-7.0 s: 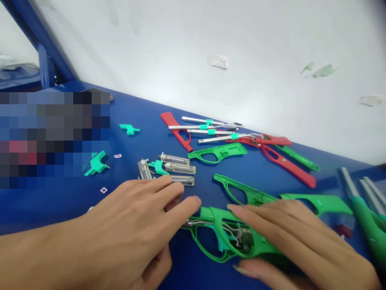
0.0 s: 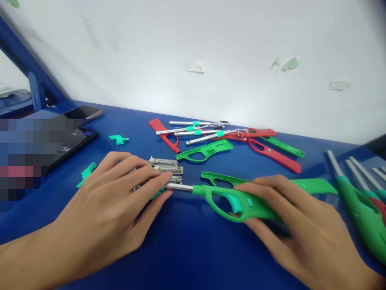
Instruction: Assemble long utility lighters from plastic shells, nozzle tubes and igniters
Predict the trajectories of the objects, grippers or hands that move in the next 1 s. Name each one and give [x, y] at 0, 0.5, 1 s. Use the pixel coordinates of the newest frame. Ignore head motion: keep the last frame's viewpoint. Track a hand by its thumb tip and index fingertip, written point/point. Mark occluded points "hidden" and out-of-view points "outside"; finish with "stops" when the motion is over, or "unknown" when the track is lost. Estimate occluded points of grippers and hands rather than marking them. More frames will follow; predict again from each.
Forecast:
green utility lighter with metal nozzle: [235, 203] [212, 216] [212, 217]
left hand: [167, 189]/[175, 181] [183, 217]/[182, 208] [166, 211]/[184, 195]
right hand: [248, 208]/[240, 190] [234, 226]/[221, 202] [242, 233]/[227, 213]

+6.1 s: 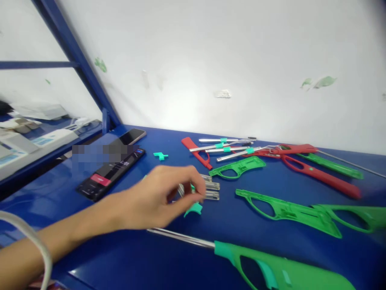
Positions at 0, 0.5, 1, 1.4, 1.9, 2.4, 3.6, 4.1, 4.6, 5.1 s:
green utility lighter with metal nozzle: [265, 268] [265, 268] [265, 268] [265, 268] [265, 268] [265, 268] [266, 271] [257, 257] [247, 237] [247, 237]
screwdriver with clear purple and red handle: hidden hidden [287, 206] [284, 207] [278, 209] [296, 208] hidden [307, 178] [332, 236] [362, 244]
tiny metal screw: hidden hidden hidden hidden [168, 180] [216, 201] hidden [237, 195] [237, 205] hidden
left hand: [198, 193]/[201, 200] [205, 221]/[213, 219] [203, 206]/[220, 205] [201, 203]/[218, 209] [200, 204]/[218, 209] [205, 201]/[217, 200] unknown

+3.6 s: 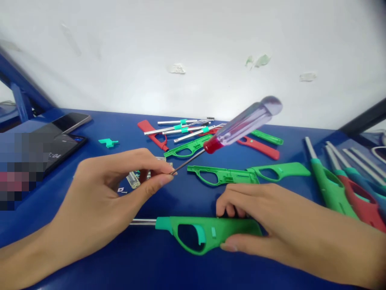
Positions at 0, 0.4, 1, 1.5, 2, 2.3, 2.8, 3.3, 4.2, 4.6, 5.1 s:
green utility lighter with metal nozzle: [202, 231] [197, 222] [175, 208] [175, 208] [175, 208] [175, 208] [178, 211] [205, 208] [203, 211] stops
screwdriver with clear purple and red handle: hidden [228, 144] [236, 190] [253, 191] [259, 188] [261, 189] [275, 187] [263, 173] [253, 185] stops
tiny metal screw: hidden [171, 170] [171, 180] hidden hidden hidden hidden hidden hidden hidden hidden
right hand: [222, 244]/[231, 228] [216, 236]/[218, 225] [212, 228]/[201, 181] [245, 192]/[234, 201] [270, 186]/[244, 193] [269, 187]/[243, 194] [254, 188]/[286, 156] [267, 180]/[287, 146] [270, 179]/[253, 141] [279, 175]/[257, 150] [276, 167]/[271, 159]

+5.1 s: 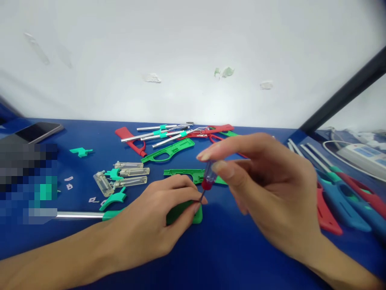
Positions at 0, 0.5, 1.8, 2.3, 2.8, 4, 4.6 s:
green utility lighter with metal nozzle: [174, 213] [174, 216] [173, 213] [173, 214] [173, 213] [173, 215] [172, 223]
screwdriver with clear purple and red handle: [207, 182] [212, 184] [204, 192] [206, 192] [207, 188] [208, 194] [236, 162]
left hand: [195, 204]/[204, 215] [195, 207]/[198, 219] [201, 204]/[199, 214] [200, 205]/[201, 212] [200, 206]/[201, 214] [197, 207]/[206, 217] [193, 218]/[204, 229]
right hand: [211, 164]/[202, 158] [185, 204]/[199, 179] [205, 195]/[195, 179] [209, 190]/[191, 182] [214, 182]/[184, 171] [211, 182]/[197, 175] [243, 138]/[251, 113]

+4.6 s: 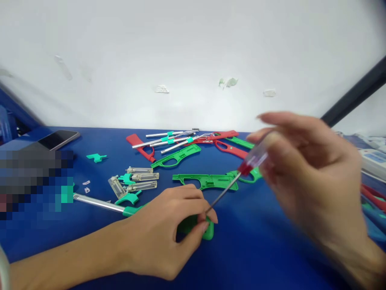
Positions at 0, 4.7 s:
green utility lighter with metal nozzle: [184, 226] [166, 210]
screwdriver with clear purple and red handle: [245, 168] [204, 163]
left hand: [203, 221]/[214, 233] outside
right hand: [251, 147]/[257, 126] [209, 178]/[212, 192]

